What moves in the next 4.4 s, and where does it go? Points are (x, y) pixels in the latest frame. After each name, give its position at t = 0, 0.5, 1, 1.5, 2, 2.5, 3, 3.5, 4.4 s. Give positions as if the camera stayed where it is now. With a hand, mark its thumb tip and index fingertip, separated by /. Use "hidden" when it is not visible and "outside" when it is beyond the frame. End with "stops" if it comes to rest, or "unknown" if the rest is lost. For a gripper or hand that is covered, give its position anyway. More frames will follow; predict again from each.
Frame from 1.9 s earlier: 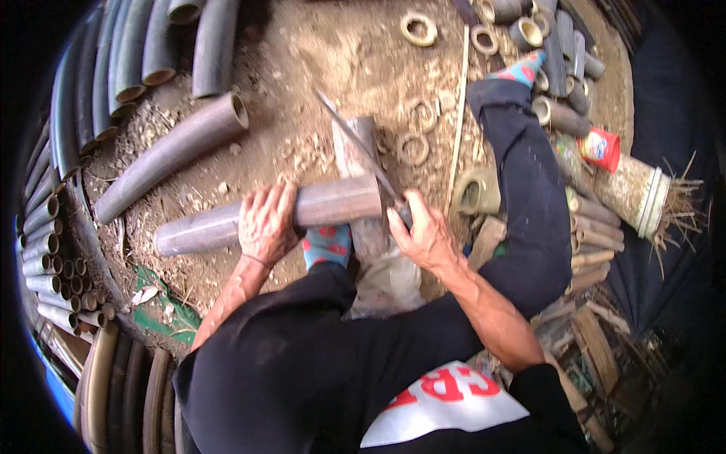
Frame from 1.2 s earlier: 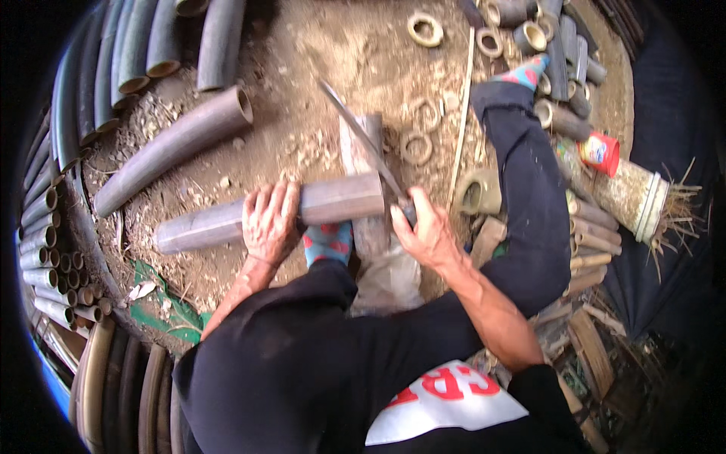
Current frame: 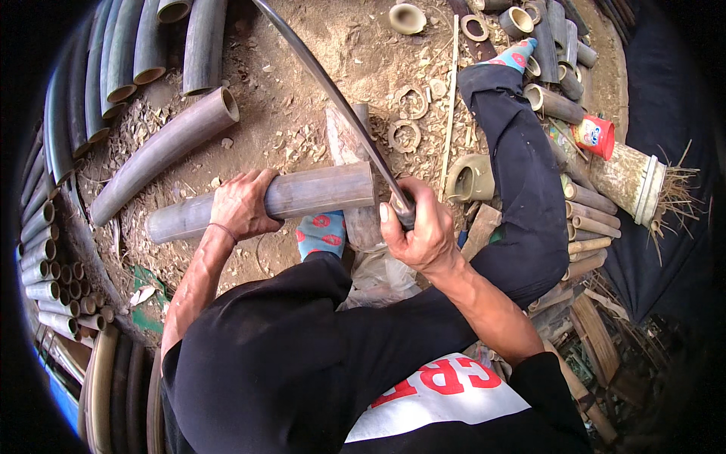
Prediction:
machete: (346, 113) (365, 149) (352, 122) (365, 163) (362, 140) (358, 117) (370, 152) (356, 122) (364, 148)

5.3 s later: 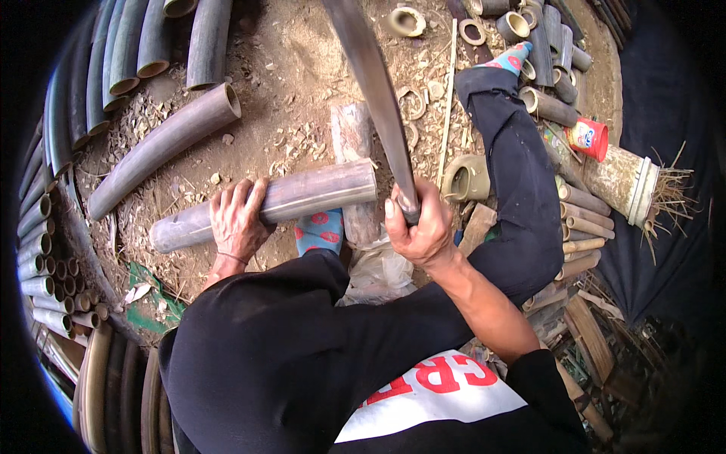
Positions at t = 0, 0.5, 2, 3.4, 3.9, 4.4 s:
machete: (380, 102) (367, 143) (388, 179) (413, 148) (391, 148) (398, 146)
gray-brown bamboo tube: (264, 202) (266, 202) (268, 202) outside outside outside
gray-brown bamboo tube: (161, 144) (161, 144) (161, 144) (161, 144) (170, 154) (254, 191)
left hand: (266, 215)/(265, 177) (270, 216)/(266, 175) (263, 213)/(257, 183) (200, 160)/(200, 162) (145, 157)/(160, 158) (227, 192)/(237, 195)
right hand: (386, 199)/(399, 181) (391, 196)/(403, 186) (388, 197)/(401, 181) (333, 9)/outside (392, 185)/(414, 170) (399, 186)/(407, 178)

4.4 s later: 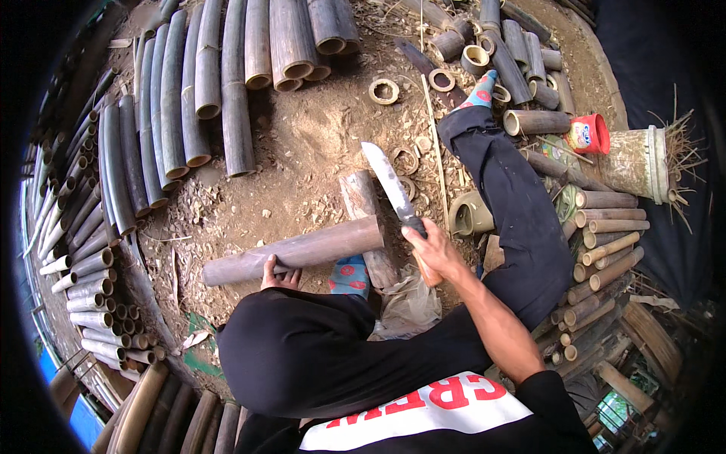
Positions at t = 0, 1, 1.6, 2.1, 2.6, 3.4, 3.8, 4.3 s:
machete: (398, 199) (356, 175) (368, 202) (354, 185) (369, 202) (358, 193) (358, 186) (368, 205)
left hand: (272, 255)/(282, 259) (324, 269)/(320, 240) (324, 270)/(321, 234) (320, 261)/(319, 235) (322, 257)/(319, 230) (309, 265)/(313, 227) stops
right hand: (406, 232)/(417, 225) (390, 247)/(398, 225) (398, 246)/(405, 232) (388, 246)/(397, 228) (398, 245)/(406, 230) (391, 242)/(399, 227) (391, 242)/(397, 225) (396, 242)/(403, 228)

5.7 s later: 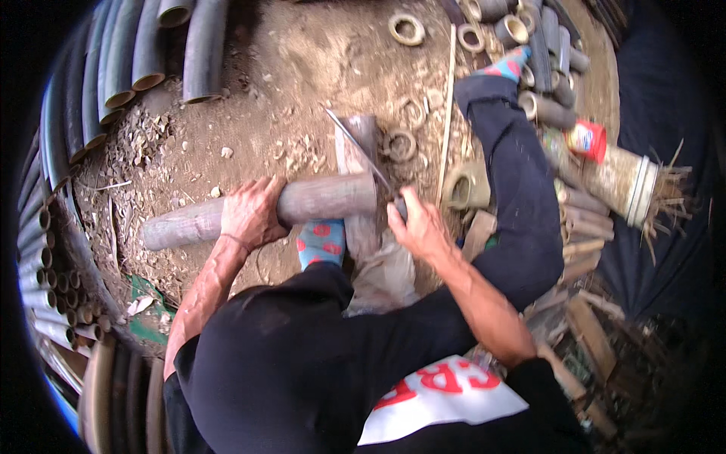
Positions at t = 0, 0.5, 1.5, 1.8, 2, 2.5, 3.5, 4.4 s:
machete: (365, 157) (367, 116) (360, 131) (368, 155) (369, 163) (367, 158) (383, 181) (359, 143)
left hand: (280, 222)/(282, 189) (279, 222)/(281, 189) (283, 219)/(280, 185) (281, 220)/(283, 177) (269, 232)/(283, 177) (273, 221)/(279, 183) (274, 218)/(276, 183) (274, 211)/(276, 186)

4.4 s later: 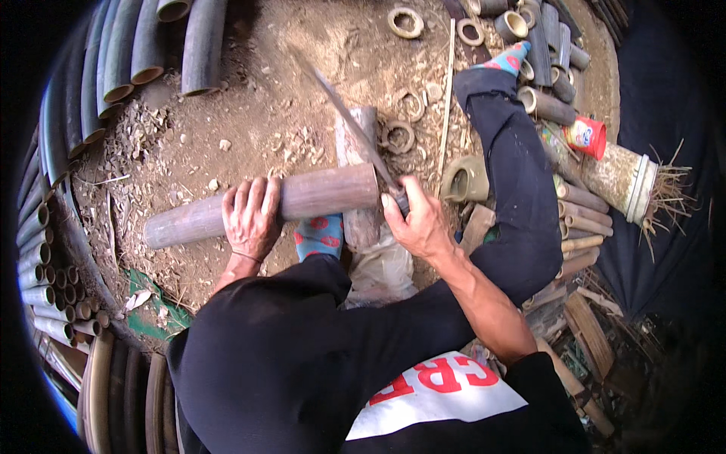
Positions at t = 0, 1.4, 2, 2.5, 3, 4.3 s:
machete: (360, 133) (363, 137) (370, 149) (364, 115) (371, 141) (367, 143)
gray-brown bamboo tube: (262, 203) (260, 197) (259, 196) (262, 201) (262, 201) (221, 197)
left hand: (273, 202)/(275, 176) (267, 211)/(274, 169) (270, 205)/(275, 169) (269, 203)/(272, 171) (268, 222)/(269, 173) (141, 196)/(156, 187)
right hand: (389, 198)/(401, 186) (388, 199)/(401, 184) (395, 196)/(406, 183) (387, 200)/(400, 182) (394, 203)/(405, 188) (355, 196)/(381, 179)

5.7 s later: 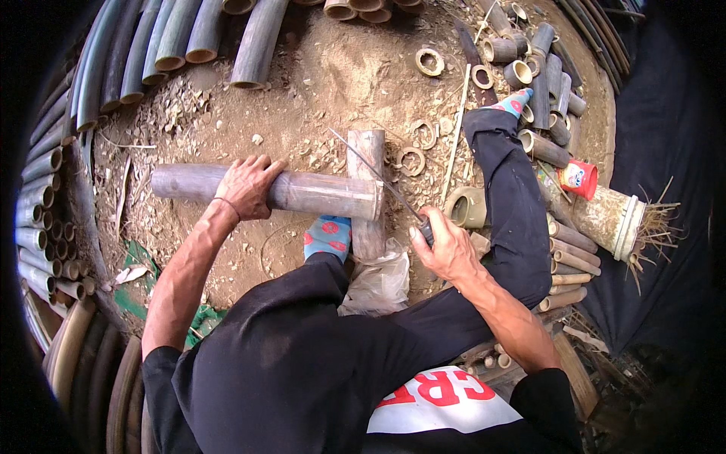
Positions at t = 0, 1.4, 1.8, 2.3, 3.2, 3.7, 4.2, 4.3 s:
machete: (382, 180) (390, 176) (399, 167) (382, 133) (377, 168) (389, 136) (374, 168) (376, 169)
gray-brown bamboo tube: (268, 188) (269, 188) (290, 191) (282, 195) (282, 197) stops
left hand: (264, 208)/(279, 161) (266, 210)/(266, 165) (308, 218)/(319, 177) (305, 221)/(306, 186) (304, 212)/(310, 175) (301, 212)/(306, 179) (300, 211)/(307, 175) (304, 219)/(312, 174)
right hand: (414, 231)/(423, 212) (413, 213)/(421, 205) (408, 227)/(419, 217) (401, 215)/(414, 200) (394, 213)/(401, 206) (395, 209)/(405, 199) (390, 209)/(401, 203) (392, 213)/(401, 207)

